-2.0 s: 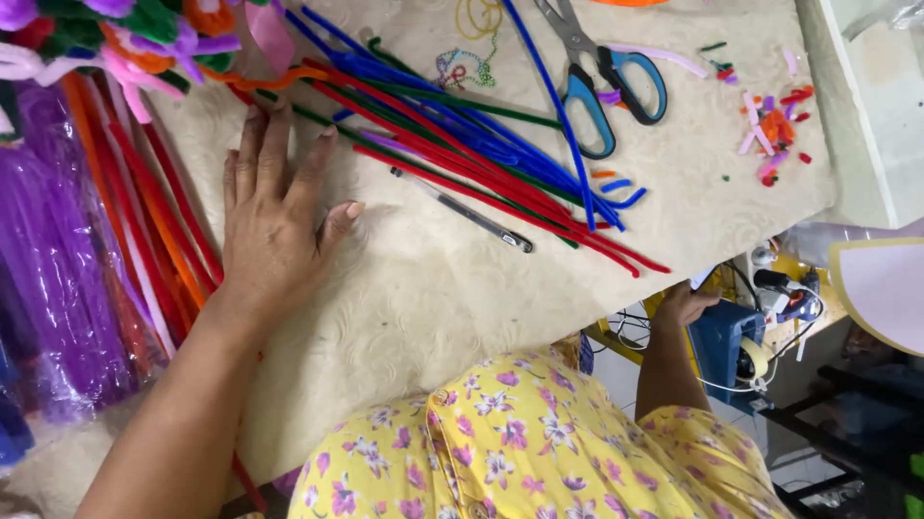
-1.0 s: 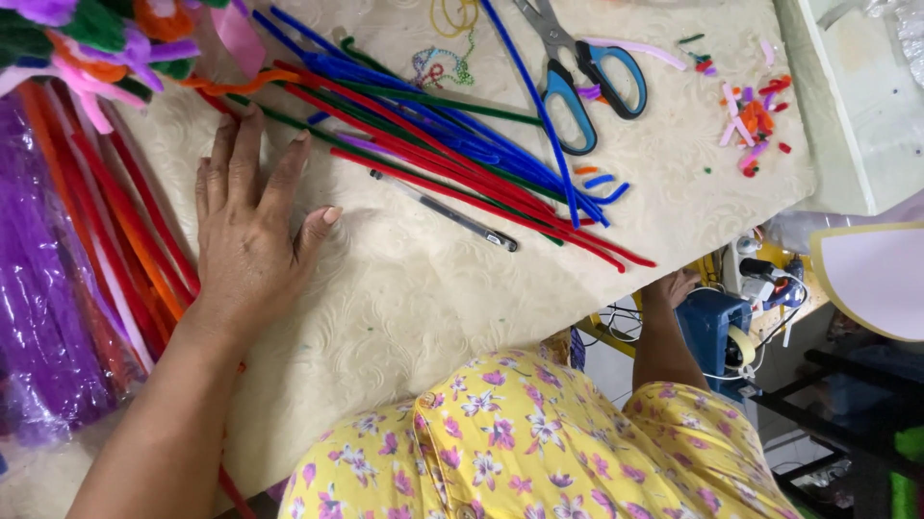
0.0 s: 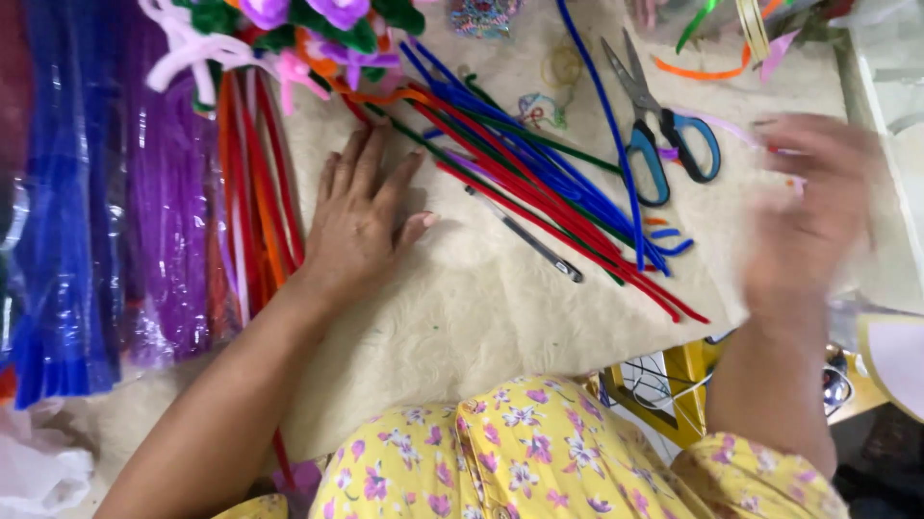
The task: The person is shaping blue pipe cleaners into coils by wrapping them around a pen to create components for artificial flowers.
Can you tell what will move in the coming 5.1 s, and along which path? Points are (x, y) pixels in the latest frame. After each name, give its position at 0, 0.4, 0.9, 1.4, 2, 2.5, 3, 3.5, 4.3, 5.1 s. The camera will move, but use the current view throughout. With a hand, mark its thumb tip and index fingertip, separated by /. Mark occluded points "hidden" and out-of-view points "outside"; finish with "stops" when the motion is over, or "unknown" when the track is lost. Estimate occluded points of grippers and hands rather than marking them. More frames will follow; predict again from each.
clear pen with black grip: (524, 234) (524, 234) (524, 234) (575, 167) (651, 67) (634, 83) (626, 107) (571, 160) (478, 253) (560, 114)
long blue pipe cleaner: (612, 127) (612, 127) (612, 127) (612, 127) (612, 127) (612, 127) (610, 128) (548, 157) (448, 203) hidden
bunch of red, blue and green pipe cleaners: (534, 176) (496, 158) (524, 148) (524, 158) (544, 172) (544, 172) (544, 172) (543, 177) (475, 224) (420, 245)
left hand: (433, 214)/(417, 152) (432, 222)/(417, 157) (427, 219)/(413, 157) (428, 222)/(412, 158) (419, 218)/(397, 154) (381, 245)/(367, 168) (386, 250)/(379, 180) (382, 251)/(375, 181) (390, 253)/(376, 186) (465, 277)/(460, 223)
right hand: (775, 200)/(786, 146) (497, 174)/(499, 144) (522, 142)/(521, 107) (507, 249)/(502, 223) (663, 106)/(640, 36) (663, 108)/(645, 70) (615, 142)/(629, 142) (554, 191)/(593, 131) (480, 258)/(491, 220) (560, 149)/(552, 141)

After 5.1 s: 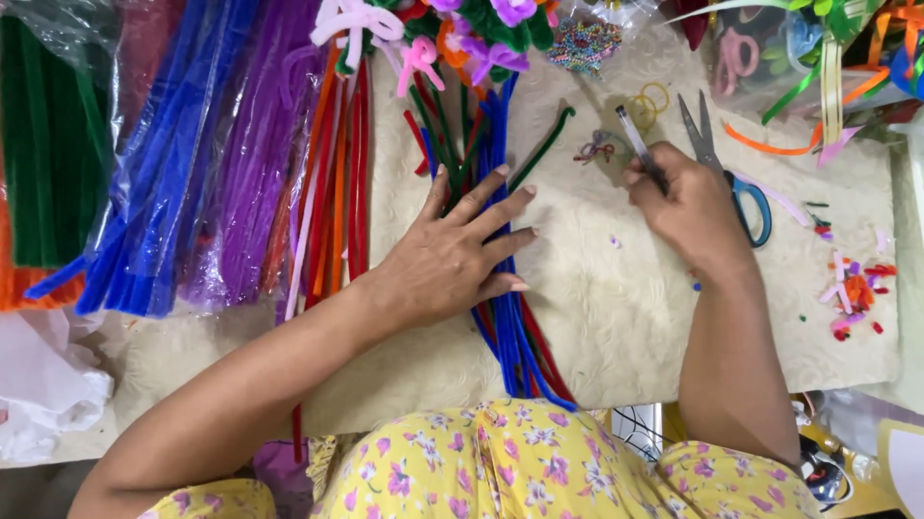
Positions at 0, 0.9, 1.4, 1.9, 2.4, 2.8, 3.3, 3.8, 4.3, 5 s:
clear pen with black grip: (644, 154) (572, 170) (533, 165) (561, 195) stops
blue pipe cleaner: hidden hidden hidden hidden hidden (420, 178) (426, 179) (461, 214) (462, 212) (462, 204)
bunch of red, blue and green pipe cleaners: (488, 245) (436, 246) (418, 254) (421, 270) (424, 263) (417, 266) (433, 286) stops
multicolored pipe cleaner flower bouquet: (445, 29) (445, 29) (445, 29) (445, 29) (445, 29) (445, 29) (445, 12) (433, 26) (434, 19) (426, 12)
left hand: (525, 285)/(529, 233) (452, 237)/(450, 185) (430, 216)/(417, 150) (407, 206)/(408, 162) (420, 200)/(420, 183) (419, 181)/(424, 169) (427, 185)/(428, 179) (466, 220)/(471, 210) (464, 219)/(467, 203) (460, 215)/(466, 197)
right hand: (634, 187)/(627, 178) (575, 201)/(580, 182) (532, 226)/(533, 195) (444, 232)/(443, 207) (450, 221)/(435, 194) (471, 169)/(458, 119) (513, 70)/outside (516, 215)/(505, 168) (465, 135)/(450, 50) (474, 138)/(475, 33)

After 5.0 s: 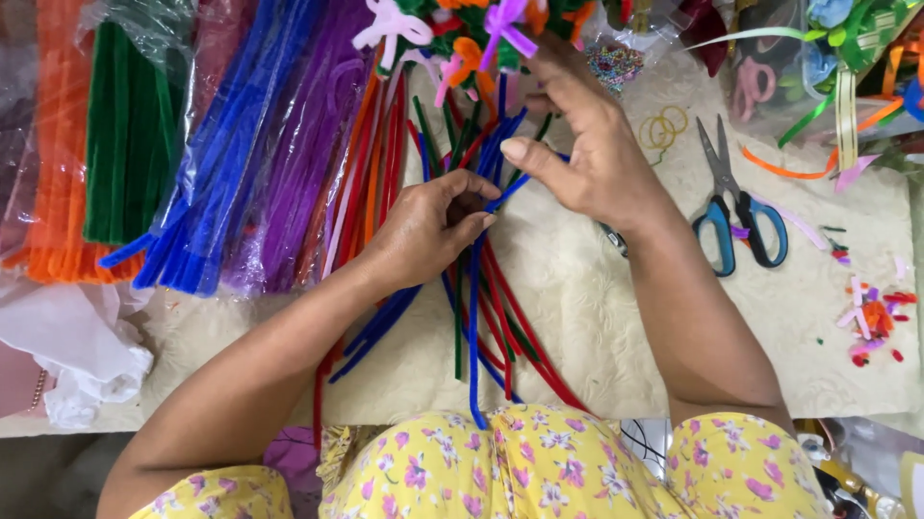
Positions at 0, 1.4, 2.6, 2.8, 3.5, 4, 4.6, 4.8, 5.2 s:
clear pen with black grip: (615, 239) (615, 239) (615, 239) (583, 196) (603, 210) (567, 191) (531, 156) (544, 165) (515, 193)
blue pipe cleaner: (491, 206) (541, 190) (568, 225) (605, 200) (569, 228) (556, 235) (590, 196) (622, 197) (665, 180)
left hand: (489, 216)/(495, 199) (488, 191)/(501, 189) (482, 219)/(505, 211) (492, 208)/(517, 189) (538, 273)/(539, 228) (541, 256)/(545, 242) (521, 210)/(538, 194) (524, 229)/(542, 221) (529, 233)/(546, 233)
right hand: (510, 140)/(516, 47) (603, 186)/(591, 175) (599, 196)/(602, 185) (575, 209)/(592, 203) (576, 243)/(561, 235) (549, 228)/(550, 212) (648, 205)/(632, 205) (662, 205)/(655, 207) (688, 188)/(671, 186)

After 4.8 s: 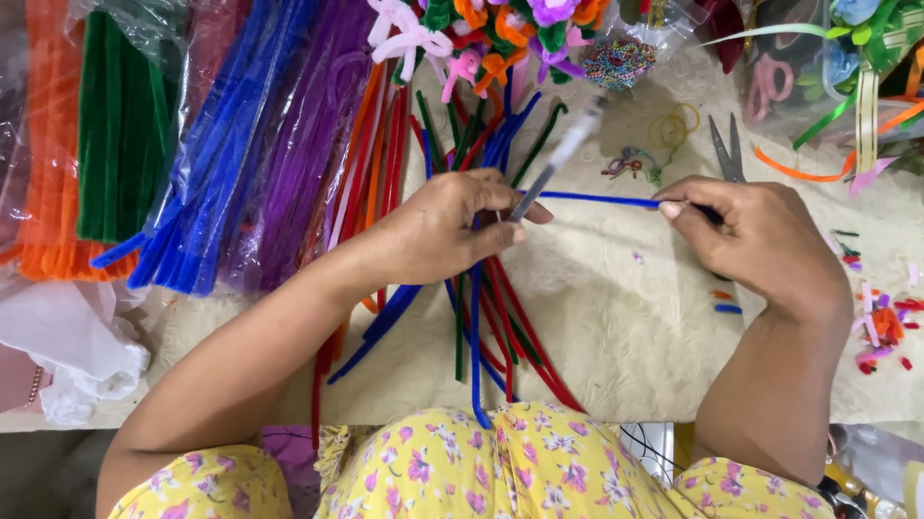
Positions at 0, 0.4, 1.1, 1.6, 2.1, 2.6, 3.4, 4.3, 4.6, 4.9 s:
clear pen with black grip: (547, 173) (516, 201) (537, 196) (544, 207) (554, 223) (565, 235) (568, 243) (615, 252) (588, 188) (570, 172)
blue pipe cleaner: (628, 202) (673, 183) (612, 218) (641, 209) (597, 197) (615, 188) (620, 192) (590, 184) (538, 189) (527, 213)
left hand: (526, 234)/(545, 226) (531, 238)/(548, 237) (529, 211)/(555, 214) (514, 221)/(531, 209) (510, 237)/(546, 219) (521, 242)/(561, 189) (533, 241)/(557, 191) (549, 246)/(571, 205) (536, 200)/(551, 160) (523, 184)/(542, 154)
right hand: (670, 210)/(662, 211) (697, 193)/(679, 189) (626, 224)/(608, 218) (640, 216)/(619, 204) (617, 194)/(585, 195) (630, 185)/(602, 180) (639, 184)/(606, 185) (603, 165)/(603, 173) (556, 215)/(532, 203) (538, 249)/(544, 240)

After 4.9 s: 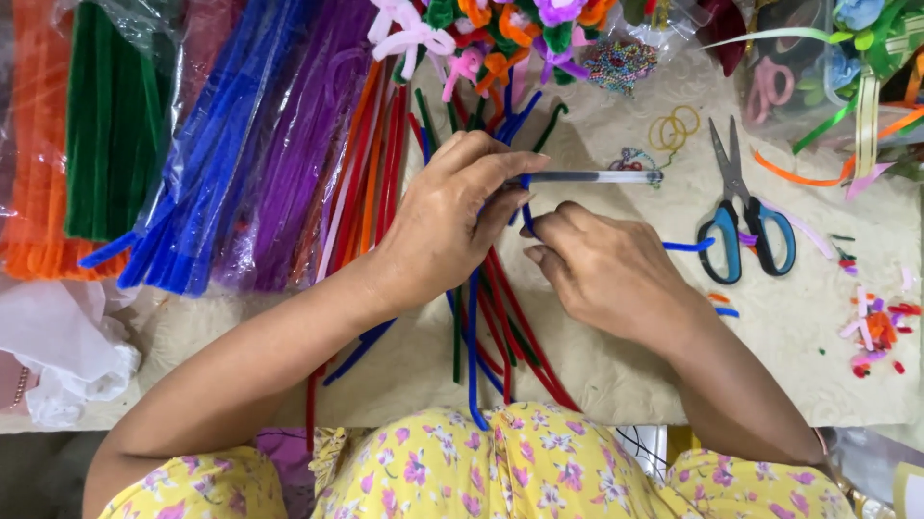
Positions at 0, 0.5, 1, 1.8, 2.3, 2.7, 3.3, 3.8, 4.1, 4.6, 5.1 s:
clear pen with black grip: (575, 177) (574, 243) (591, 215) (575, 275) (586, 228) (551, 194) (586, 267) (546, 196) (567, 272) (566, 188) (553, 198)
blue pipe cleaner: (528, 216) (562, 227) (542, 205) (549, 257) (542, 214) (525, 198) (553, 247) (528, 198) (550, 259) (536, 183) (532, 194)
left hand: (526, 188)/(545, 158) (520, 235)/(548, 222) (534, 210)/(559, 179) (522, 260)/(540, 244) (537, 226)/(547, 199) (504, 194)/(524, 168) (533, 254)/(553, 235) (507, 186)/(510, 179) (517, 249)/(539, 236) (510, 186)/(522, 168) (500, 200)/(516, 175)
right hand: (539, 253)/(544, 243) (585, 218)/(588, 224) (550, 224)/(533, 218) (579, 241)/(593, 258) (551, 207)/(549, 229) (537, 244)/(556, 249) (566, 226)/(567, 251) (543, 244)/(550, 260) (573, 245)/(585, 264) (548, 217)/(539, 244) (567, 252)/(590, 270)

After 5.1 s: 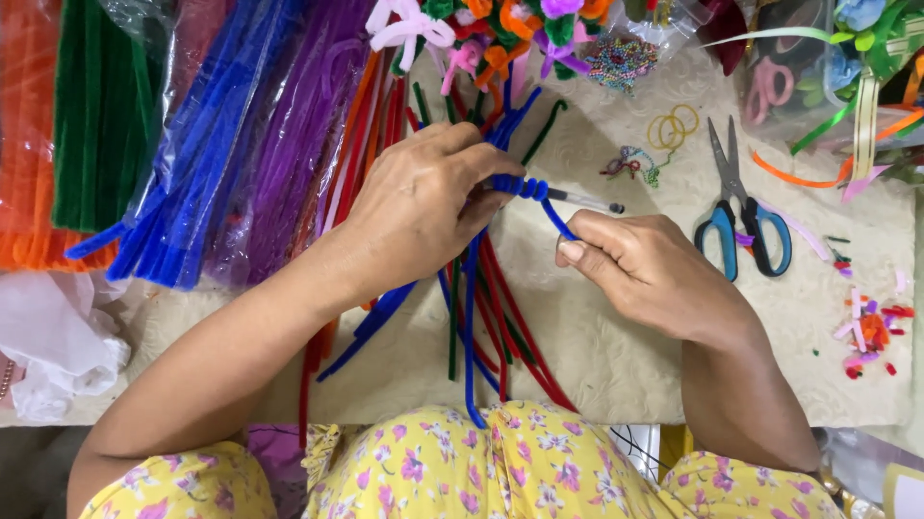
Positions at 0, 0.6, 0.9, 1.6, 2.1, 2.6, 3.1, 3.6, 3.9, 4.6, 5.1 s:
clear pen with black grip: (552, 193) (565, 180) (567, 178) (578, 197) (580, 195) (544, 202) (524, 186) (522, 198) (521, 196) (546, 183) (551, 183)
blue pipe cleaner: (530, 189) (537, 178) (538, 177) (546, 194) (542, 201) (514, 237) (520, 216) (514, 222) (516, 220) (546, 197) (551, 197)
left hand: (497, 195)/(514, 169) (501, 187)/(519, 161) (505, 188)/(526, 152) (527, 202)/(537, 177) (528, 217)/(533, 188) (544, 201)/(557, 195) (525, 190)/(535, 174) (525, 189)/(523, 179) (523, 190)/(520, 172) (535, 224)/(546, 155) (546, 215)/(553, 158)
right hand: (564, 248)/(587, 266) (565, 212)/(546, 222) (568, 193)/(543, 195) (548, 208)/(531, 220) (542, 210)/(522, 235) (535, 231)/(528, 249) (537, 210)/(535, 195) (517, 233)/(535, 193) (514, 245)/(534, 189) (546, 208)/(549, 184) (555, 216)/(556, 188)

